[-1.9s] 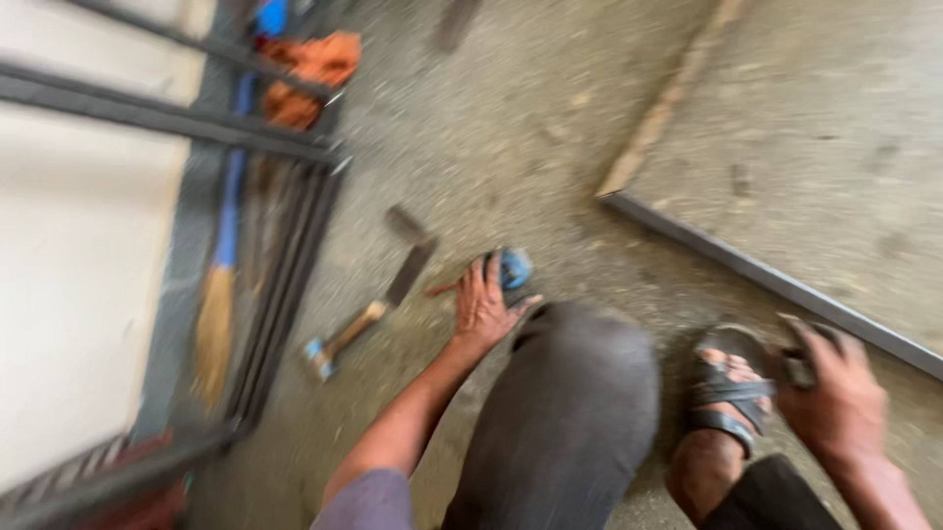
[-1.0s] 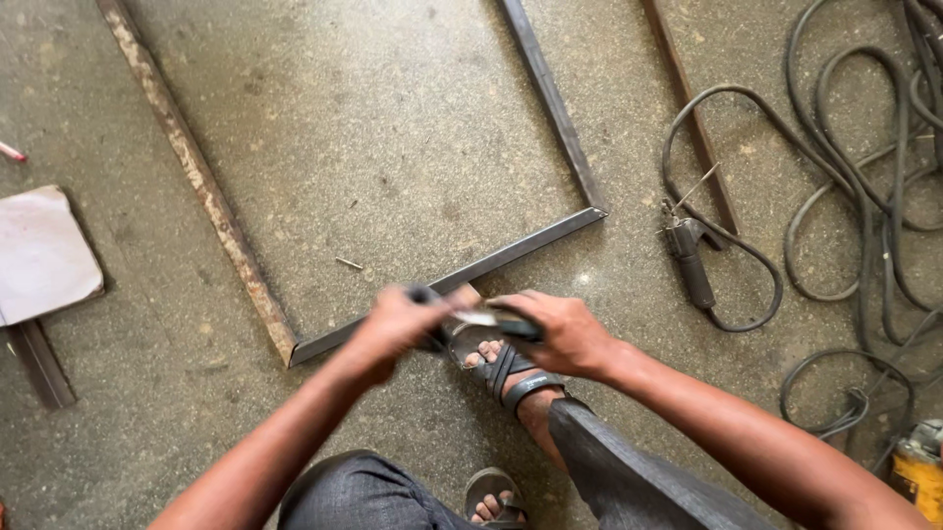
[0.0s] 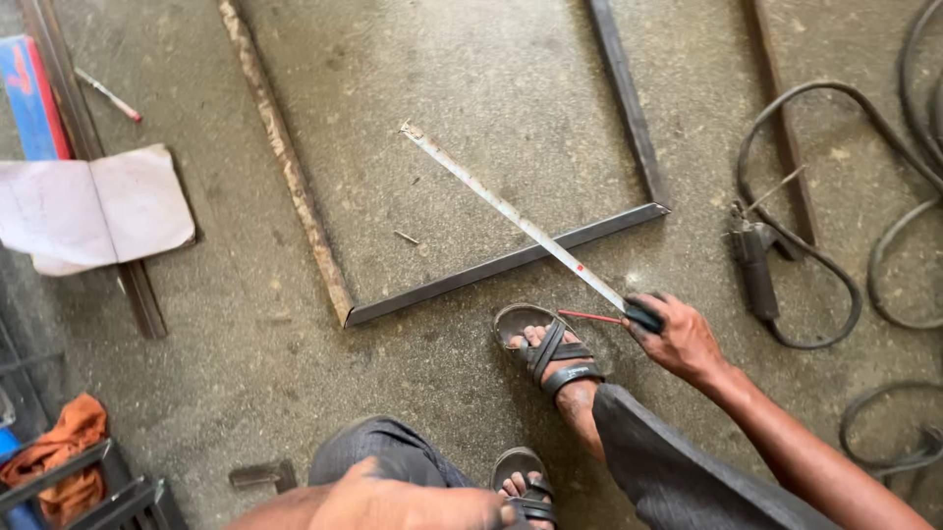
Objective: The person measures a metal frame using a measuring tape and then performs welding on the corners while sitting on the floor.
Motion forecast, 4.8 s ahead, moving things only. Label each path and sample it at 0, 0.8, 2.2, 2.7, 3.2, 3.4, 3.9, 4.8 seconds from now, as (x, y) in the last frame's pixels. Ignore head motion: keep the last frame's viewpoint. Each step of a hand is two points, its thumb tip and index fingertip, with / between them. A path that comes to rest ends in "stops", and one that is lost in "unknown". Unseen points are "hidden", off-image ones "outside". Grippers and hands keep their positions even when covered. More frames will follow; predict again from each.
blue measuring tape with red strap: (642, 315) (584, 268) (678, 262) (658, 242) (649, 230) (647, 229) (649, 230) (659, 216)
left hand: (519, 410)/(495, 328) (521, 235)/(533, 244) (496, 211)/(484, 209) (476, 267)/(468, 264) (487, 281)/(466, 279) (488, 279)/(467, 274) (487, 279)/(469, 270) (484, 273)/(470, 263)
right hand: (626, 324)/(629, 298) (577, 271)/(582, 254) (670, 264)/(675, 243) (647, 244)/(653, 226) (636, 234)/(640, 218) (636, 233)/(639, 219) (636, 234)/(641, 219) (650, 224)/(660, 206)

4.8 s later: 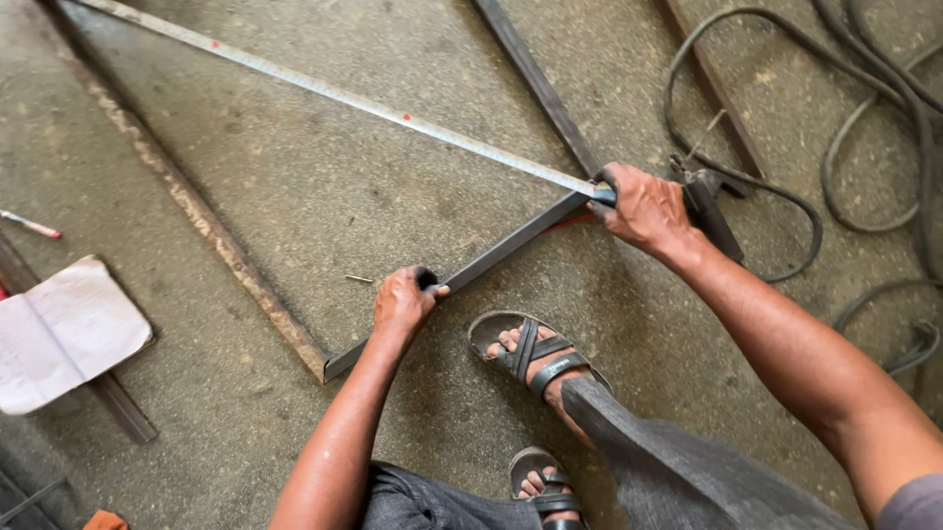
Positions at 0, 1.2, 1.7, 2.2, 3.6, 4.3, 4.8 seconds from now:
blue measuring tape with red strap: (606, 193) (634, 196) (633, 199) (633, 201) (610, 217) (340, 384) (344, 404)
left hand: (449, 289)/(434, 282) (445, 293)/(432, 285) (446, 296)/(434, 286) (446, 298)/(434, 288) (446, 288)/(431, 279) (350, 374)/(345, 370) (343, 393)/(346, 398)
right hand: (598, 203)/(604, 183) (628, 203)/(625, 189) (629, 206)/(627, 193) (629, 208)/(626, 195) (598, 228)/(601, 210) (423, 380)/(412, 333) (489, 301)/(478, 271)

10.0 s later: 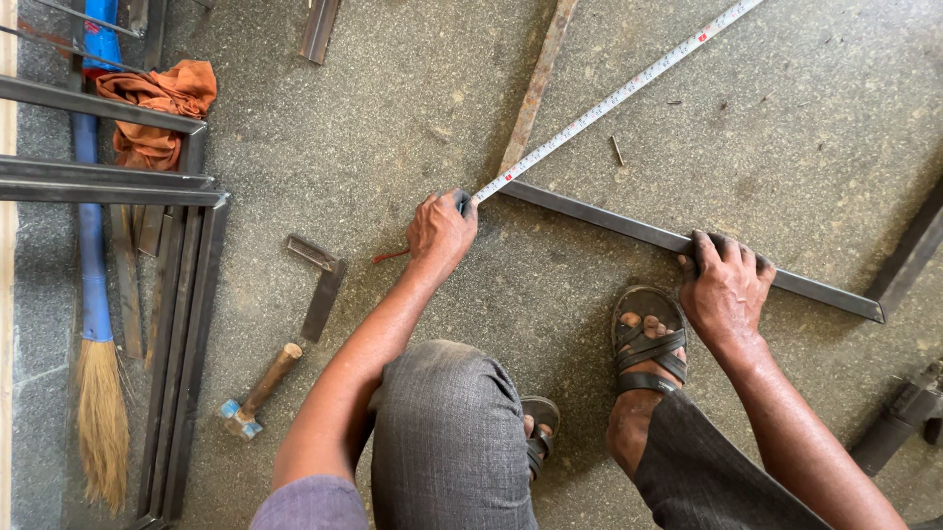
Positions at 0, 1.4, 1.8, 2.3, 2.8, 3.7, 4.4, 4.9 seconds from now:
blue measuring tape with red strap: (463, 205) (548, 294) (561, 249) (561, 249) (561, 249) (561, 249) (561, 249) (483, 317)
left hand: (472, 204)/(463, 211) (507, 271)/(491, 258) (496, 179)/(456, 137) (600, 13)/outside (623, 5)/outside outside outside (473, 308)/(468, 277)
right hand: (682, 258)/(699, 233) (582, 258)/(576, 263) outside outside outside outside (826, 222)/(866, 189) (669, 343)/(679, 320)

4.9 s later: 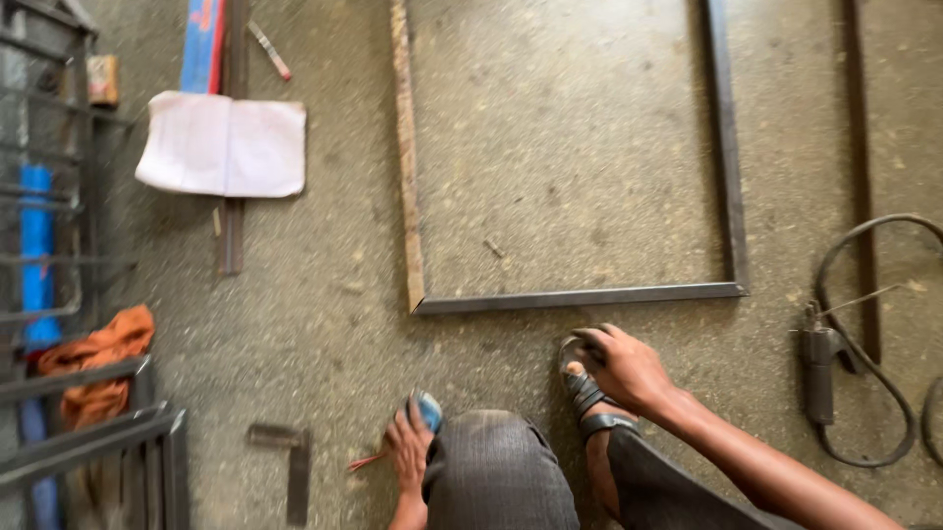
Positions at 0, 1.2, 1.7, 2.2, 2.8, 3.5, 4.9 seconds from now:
blue measuring tape with red strap: (426, 412) (403, 364) (395, 370) (399, 358) (359, 358) stops
left hand: (426, 417)/(409, 389) (415, 353)/(404, 352) (389, 387)/(384, 390) (402, 363)/(390, 365) (380, 347)/(369, 351) stops
right hand: (576, 356)/(574, 335) (492, 241)/(499, 256) (578, 106)/(570, 122) (560, 124)/(557, 130) (582, 220)/(587, 216) (585, 242)/(592, 236) (560, 229)/(583, 239)

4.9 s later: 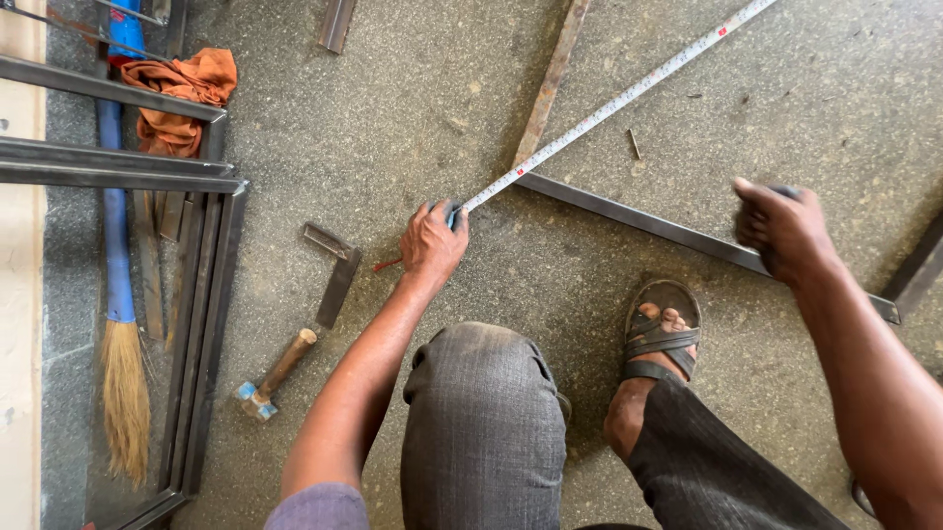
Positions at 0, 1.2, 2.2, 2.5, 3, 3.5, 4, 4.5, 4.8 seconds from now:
blue measuring tape with red strap: (451, 218) (452, 218) (457, 225) (457, 225) (458, 224) (458, 224) (497, 174) (542, 121) (541, 124)
left hand: (462, 215)/(452, 214) (463, 215)/(453, 214) (471, 222)/(457, 214) (469, 219)/(456, 217) (470, 220)/(459, 218) (470, 221)/(459, 221) (515, 173)/(493, 172) (543, 129)/(536, 126) (541, 134)/(533, 129)
right hand: (738, 183)/(760, 208) (655, 148)/(683, 161) (641, 183)/(657, 197) (639, 172)/(661, 185) (640, 160)/(669, 174) (650, 156)/(671, 170) (732, 212)/(752, 213) (759, 222)/(781, 226) (762, 223)/(782, 227)

